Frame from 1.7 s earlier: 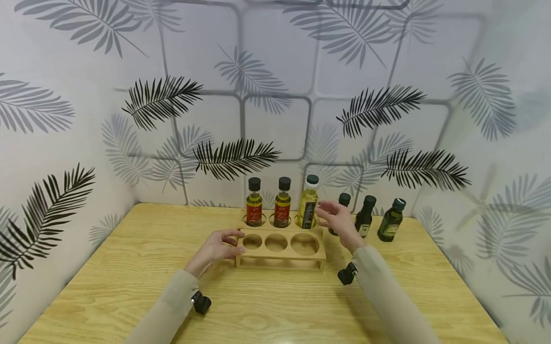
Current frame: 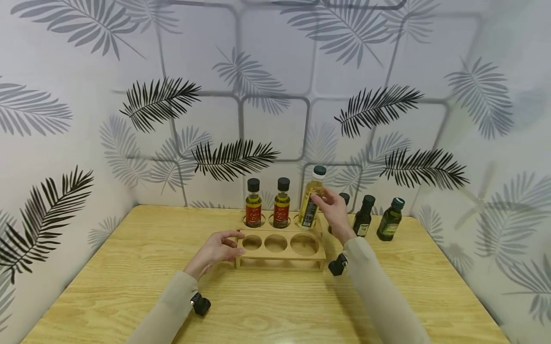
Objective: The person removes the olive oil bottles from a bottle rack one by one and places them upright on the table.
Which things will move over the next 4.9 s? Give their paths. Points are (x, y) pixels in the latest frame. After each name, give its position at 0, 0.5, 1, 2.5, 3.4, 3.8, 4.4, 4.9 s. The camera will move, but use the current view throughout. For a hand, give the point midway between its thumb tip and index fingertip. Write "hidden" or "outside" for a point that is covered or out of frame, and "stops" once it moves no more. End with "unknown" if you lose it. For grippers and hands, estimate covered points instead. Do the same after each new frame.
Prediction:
yellow oil bottle with black label: (313, 198) (321, 197) (332, 204) (347, 225) stops
right hand: (316, 188) (324, 186) (334, 192) (349, 212) (350, 212) (352, 211) (356, 210) (349, 214)

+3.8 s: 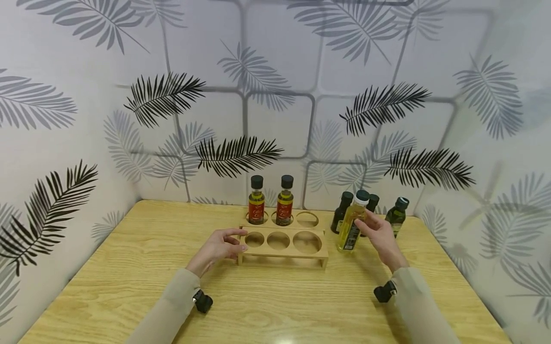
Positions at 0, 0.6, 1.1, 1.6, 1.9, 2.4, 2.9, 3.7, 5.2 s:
oil bottle with red label: (285, 202) (285, 202) (285, 202) (285, 202) (285, 202) (285, 202) (285, 202) (284, 202) (295, 195)
right hand: (355, 210) (359, 209) (352, 213) (330, 220) (317, 218) (303, 212) (295, 205) (288, 193) (296, 184)

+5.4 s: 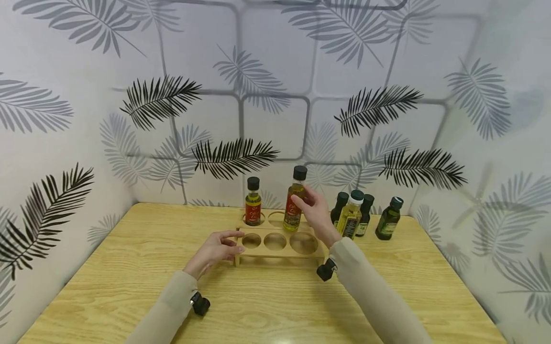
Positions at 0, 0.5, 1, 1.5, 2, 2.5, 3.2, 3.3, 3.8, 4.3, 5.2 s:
oil bottle with red label: (295, 199) (308, 206) (320, 212) (332, 217) (344, 218) (356, 220) (374, 221) (376, 220) (378, 221) (374, 225) (374, 226)
right hand: (296, 187) (307, 194) (320, 200) (332, 204) (340, 205) (354, 206) (370, 208) (370, 208) (374, 208) (372, 211) (370, 212)

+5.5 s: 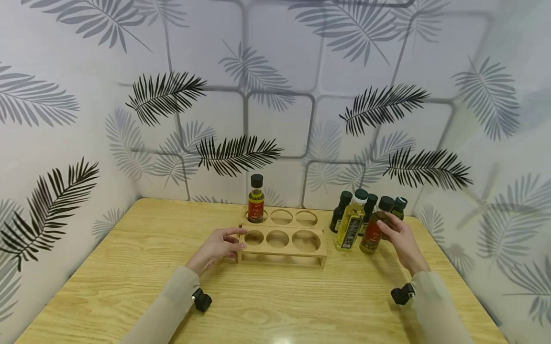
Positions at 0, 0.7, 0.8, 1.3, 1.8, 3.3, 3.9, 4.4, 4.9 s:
right hand: (372, 212) (373, 211) (374, 211) (383, 211) (374, 213) (305, 219) (287, 215) (277, 207) (267, 198)

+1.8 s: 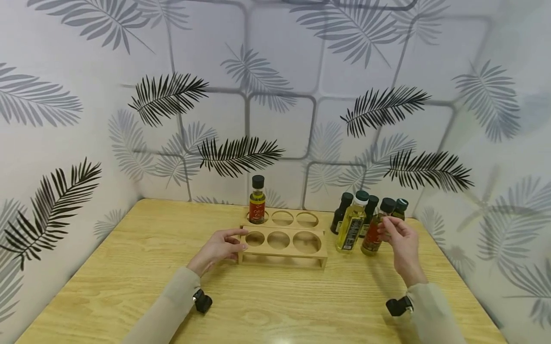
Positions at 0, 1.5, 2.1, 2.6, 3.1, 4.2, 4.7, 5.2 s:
right hand: (375, 214) (306, 220) (288, 216) (278, 208) (268, 199) (257, 194) (259, 193) (264, 183)

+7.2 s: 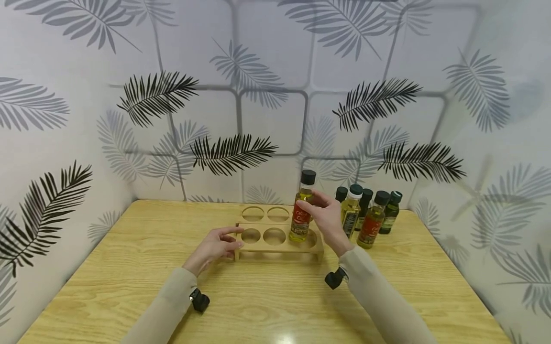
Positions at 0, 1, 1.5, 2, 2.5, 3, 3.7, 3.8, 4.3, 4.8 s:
oil bottle with red label: (303, 207) (319, 214) (327, 216) (340, 219) (354, 223) (367, 225) (392, 227) (395, 226) (398, 228) (399, 226)
right hand: (303, 193) (317, 200) (326, 202) (338, 204) (353, 208) (365, 210) (391, 213) stops

